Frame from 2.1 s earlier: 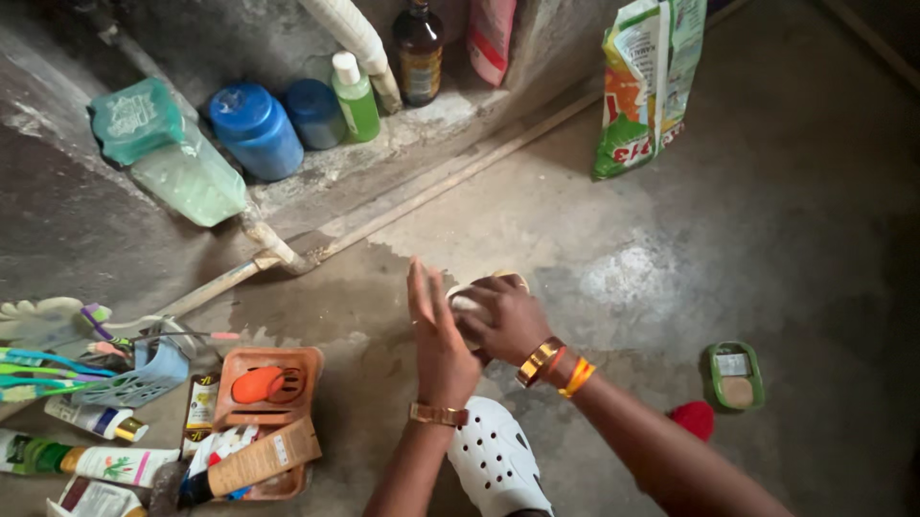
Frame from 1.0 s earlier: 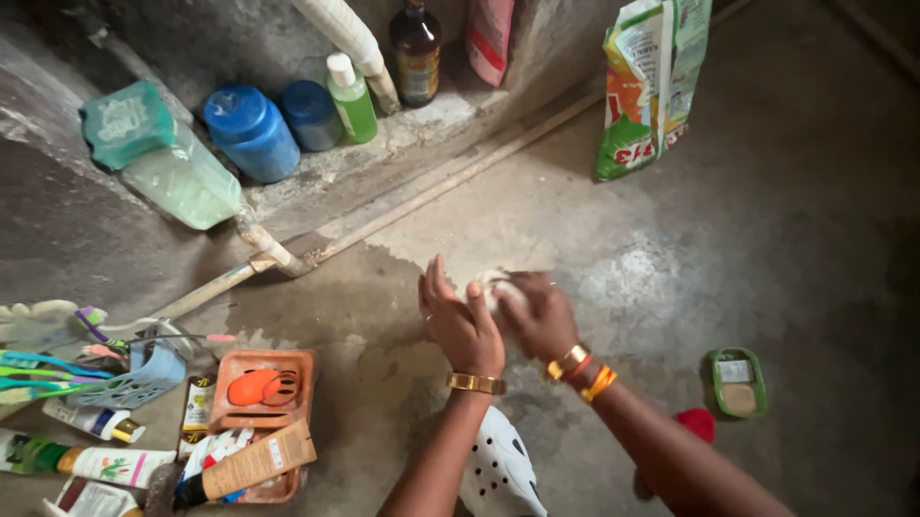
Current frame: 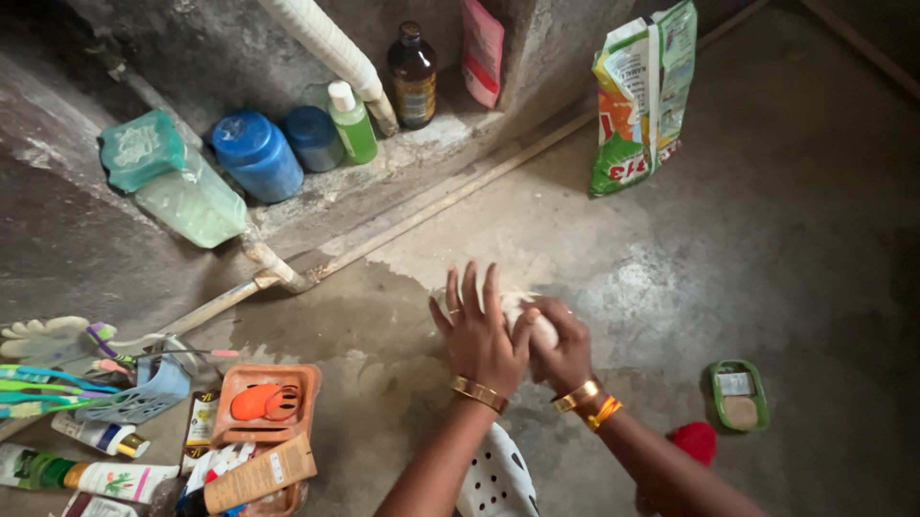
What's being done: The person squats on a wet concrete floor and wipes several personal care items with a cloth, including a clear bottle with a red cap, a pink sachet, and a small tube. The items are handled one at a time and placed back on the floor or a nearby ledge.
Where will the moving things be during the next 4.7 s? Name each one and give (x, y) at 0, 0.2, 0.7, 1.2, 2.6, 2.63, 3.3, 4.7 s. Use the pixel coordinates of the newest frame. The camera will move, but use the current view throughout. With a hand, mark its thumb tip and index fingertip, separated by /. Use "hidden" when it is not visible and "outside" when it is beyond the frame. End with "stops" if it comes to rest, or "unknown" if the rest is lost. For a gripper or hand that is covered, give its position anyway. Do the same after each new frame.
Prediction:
off-white wiping cloth: (529, 316) (532, 296) (526, 299) (533, 300) (564, 321) (566, 319) (551, 323) (553, 312)
left hand: (537, 309)/(491, 262) (542, 308)/(501, 263) (554, 307)/(509, 259) (498, 272)/(472, 261) (587, 351)/(544, 260) (589, 352)/(546, 260) (587, 355)/(552, 262) (539, 357)/(537, 268)
right hand: (527, 322)/(526, 301) (525, 298)/(522, 291) (506, 303)/(506, 286) (541, 294)/(533, 290) (561, 319)/(559, 305) (562, 314)/(557, 305) (534, 335)/(536, 315) (545, 305)/(544, 300)

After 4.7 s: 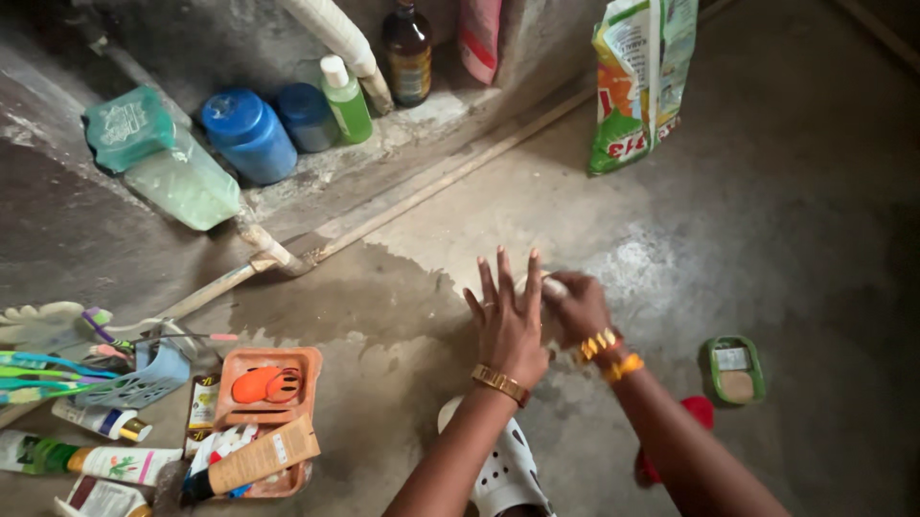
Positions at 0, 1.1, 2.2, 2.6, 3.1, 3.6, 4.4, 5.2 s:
clear bottle with red cap: hidden hidden (504, 289) (494, 292) (487, 283) (480, 274) (482, 287) (479, 291)
off-white wiping cloth: (551, 292) hidden (499, 285) (479, 289) (475, 281) (471, 273) (494, 249) (488, 253)
left hand: (536, 336)/(533, 247) (617, 350)/(590, 233) (454, 277)/(458, 277) (438, 283)/(455, 292) (514, 287)/(500, 264) (446, 287)/(444, 284) (441, 301)/(427, 319) (465, 322)/(442, 307)
right hand: (542, 285)/(541, 280) (559, 270)/(555, 273) (502, 294)/(504, 285) (484, 304)/(482, 291) (498, 271)/(504, 267) (479, 289)/(480, 278) (490, 259)/(487, 256) (481, 258)/(490, 257)

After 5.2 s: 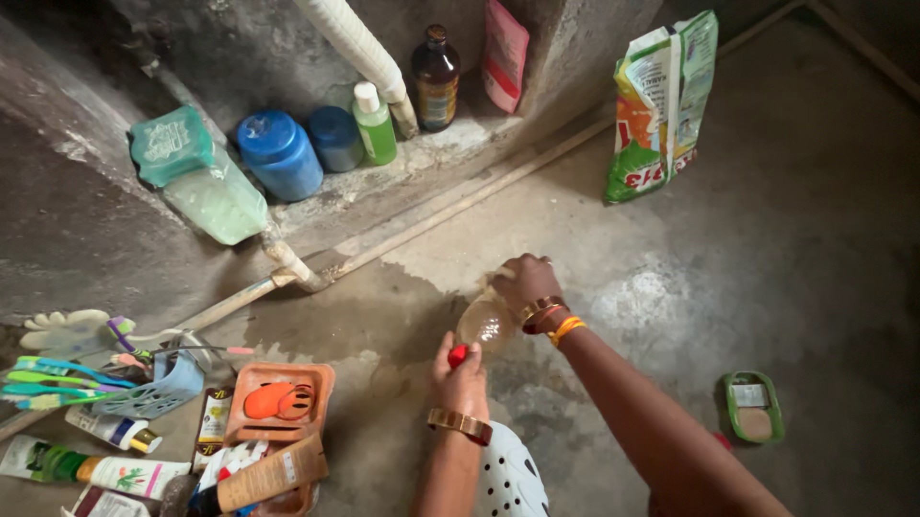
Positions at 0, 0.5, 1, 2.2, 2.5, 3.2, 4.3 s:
clear bottle with red cap: (490, 313) (510, 334) (526, 315) (509, 326) (517, 330) (512, 309) (501, 321)
off-white wiping cloth: (500, 276) (520, 307) (491, 327) (503, 317) (529, 299) (470, 340) (485, 314)
left hand: (476, 344)/(452, 328) (491, 363)/(492, 366) (485, 350)/(490, 372) (483, 352)/(481, 370) (483, 357)/(489, 372) (457, 360)/(487, 369) (462, 380)/(484, 385)
right hand: (493, 280)/(502, 280) (509, 319)/(517, 310) (494, 346)/(494, 322) (507, 325)/(509, 306) (519, 313)/(522, 302) (475, 357)/(470, 340) (482, 325)/(483, 315)

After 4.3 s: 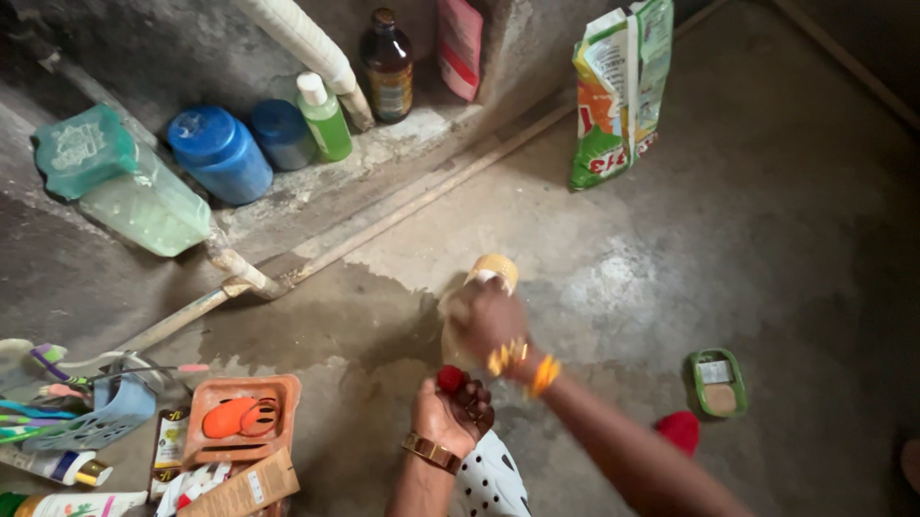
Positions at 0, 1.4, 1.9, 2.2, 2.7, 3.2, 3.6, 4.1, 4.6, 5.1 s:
clear bottle with red cap: (474, 313) (475, 327) (476, 333) (484, 329) (467, 317) (491, 295) (534, 274) (550, 277) (558, 268) (547, 276)
off-white wiping cloth: (457, 307) (537, 299) (545, 311) (542, 294) (481, 283) (478, 297) (569, 282) (572, 263) (610, 245) (566, 274)
left hand: (438, 376)/(460, 380) (441, 382)/(428, 368) (428, 370)/(422, 367) (435, 345)/(445, 375) (421, 342)/(454, 370) (484, 307)/(490, 347) (554, 250)/(521, 234) (561, 285)/(553, 245) (563, 293)/(551, 246) (557, 296)/(548, 247)
right hand: (455, 319)/(455, 309) (508, 280)/(511, 282) (514, 292)/(527, 296) (518, 270)/(522, 270) (475, 293)/(475, 284) (492, 305)/(488, 295) (580, 248)/(571, 246) (558, 262)/(562, 237) (601, 224)/(610, 214) (559, 243)/(579, 243)

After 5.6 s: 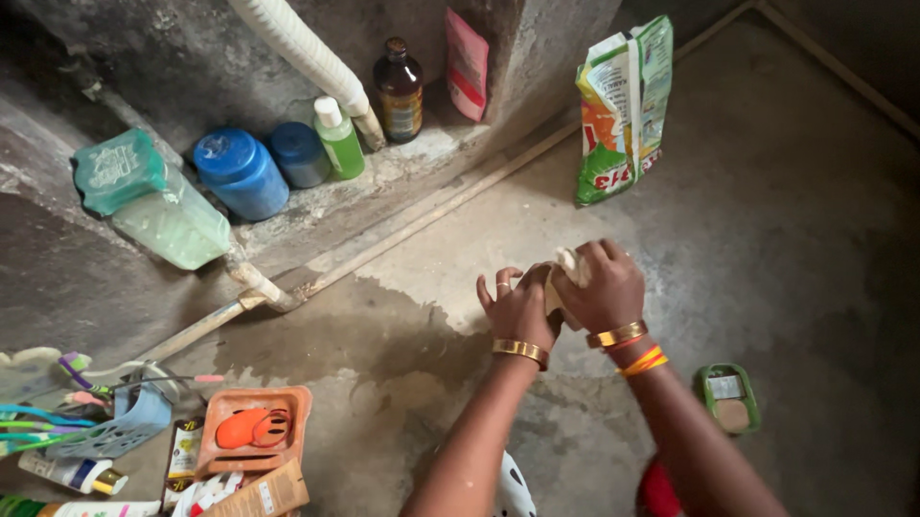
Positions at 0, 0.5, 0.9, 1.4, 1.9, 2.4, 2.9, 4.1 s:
clear bottle with red cap: (551, 292) (544, 297) (541, 297) (532, 292) (533, 292) (513, 316) (483, 338) (501, 335)
off-white wiping cloth: (568, 270) (561, 281) (558, 276) (555, 273) (558, 274) (520, 309) (537, 328) (510, 300)
left hand: (558, 314)/(549, 269) (568, 326)/(547, 266) (563, 315)/(542, 267) (542, 323)/(521, 267) (527, 322)/(518, 269) (529, 328)/(510, 301) (479, 368)/(449, 336) (503, 371)/(480, 341)
right hand: (555, 269)/(575, 258) (560, 293)/(557, 266) (543, 286)/(550, 258) (536, 291)/(540, 260) (536, 291)/(544, 261) (512, 328)/(517, 294) (513, 326)/(508, 300) (508, 308)/(503, 296)

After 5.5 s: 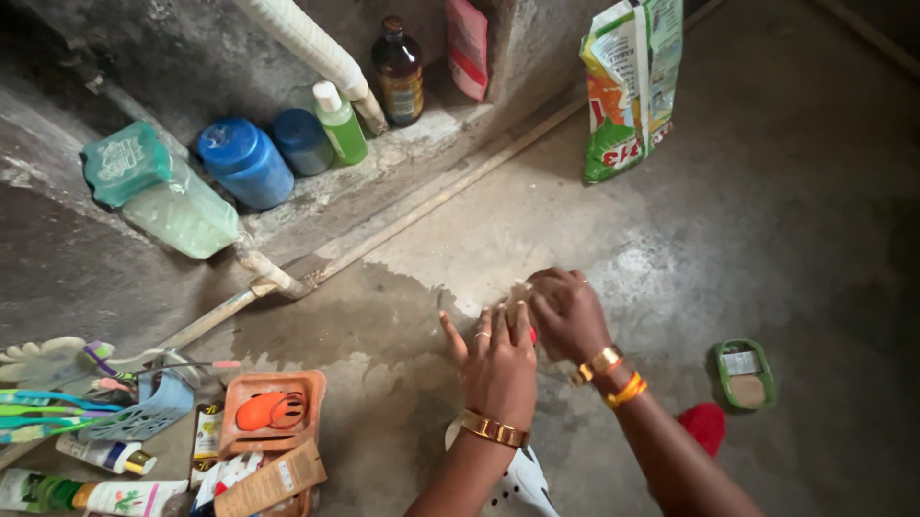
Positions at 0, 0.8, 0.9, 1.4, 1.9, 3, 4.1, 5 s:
clear bottle with red cap: (523, 312) (512, 314) (513, 314) (519, 316) (509, 317) (461, 312) (500, 355) (537, 335)
off-white wiping cloth: (526, 293) (534, 283) (534, 285) (556, 303) (525, 289) (461, 290) (509, 316) (604, 296)
left hand: (524, 331)/(516, 301) (489, 326)/(480, 295) (492, 323)/(486, 294) (498, 326)/(488, 300) (489, 336)/(476, 306) (457, 347)/(477, 379) (475, 408)/(464, 402) (472, 362)/(487, 397)
right hand: (535, 298)/(529, 288) (532, 278)/(531, 281) (532, 274)/(528, 276) (561, 273)/(555, 276) (522, 284)/(522, 279) (463, 301)/(460, 286) (511, 320)/(510, 315) (586, 291)/(590, 280)

